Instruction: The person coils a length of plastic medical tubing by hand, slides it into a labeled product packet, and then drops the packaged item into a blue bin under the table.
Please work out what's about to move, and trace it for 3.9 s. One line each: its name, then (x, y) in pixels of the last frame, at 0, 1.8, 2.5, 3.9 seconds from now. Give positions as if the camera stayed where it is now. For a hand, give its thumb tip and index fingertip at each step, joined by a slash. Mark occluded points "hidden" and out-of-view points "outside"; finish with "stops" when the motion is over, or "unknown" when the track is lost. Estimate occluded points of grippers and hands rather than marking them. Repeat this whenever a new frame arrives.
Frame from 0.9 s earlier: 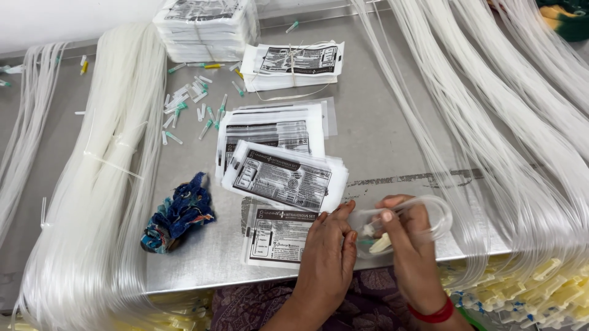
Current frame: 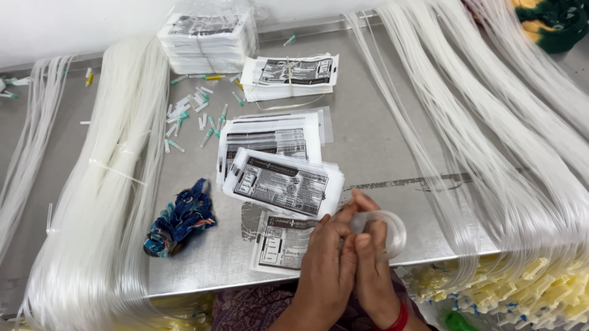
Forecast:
clear medical tubing with cream clamp: hidden hidden (331, 240) (298, 226)
left hand: (354, 238)/(354, 225) outside/(276, 315) (170, 307)/(190, 309) outside

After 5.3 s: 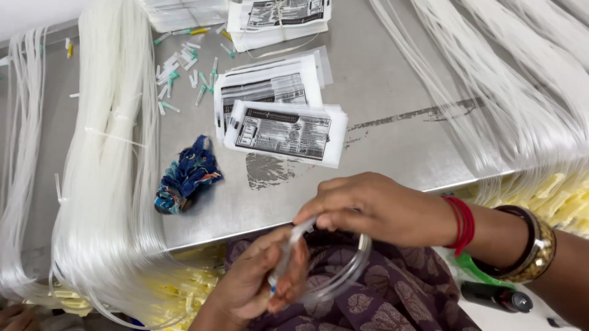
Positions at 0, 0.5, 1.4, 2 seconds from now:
clear medical tubing with cream clamp: (327, 262) (330, 238) (345, 203) (345, 211)
left hand: (282, 248)/(297, 264) (350, 262)/(354, 215) (344, 206)/(352, 208) (356, 218)/(363, 235)
right hand: (320, 231)/(299, 225) (344, 185)/(314, 188) (354, 158)/(328, 167) (334, 201)/(311, 200)

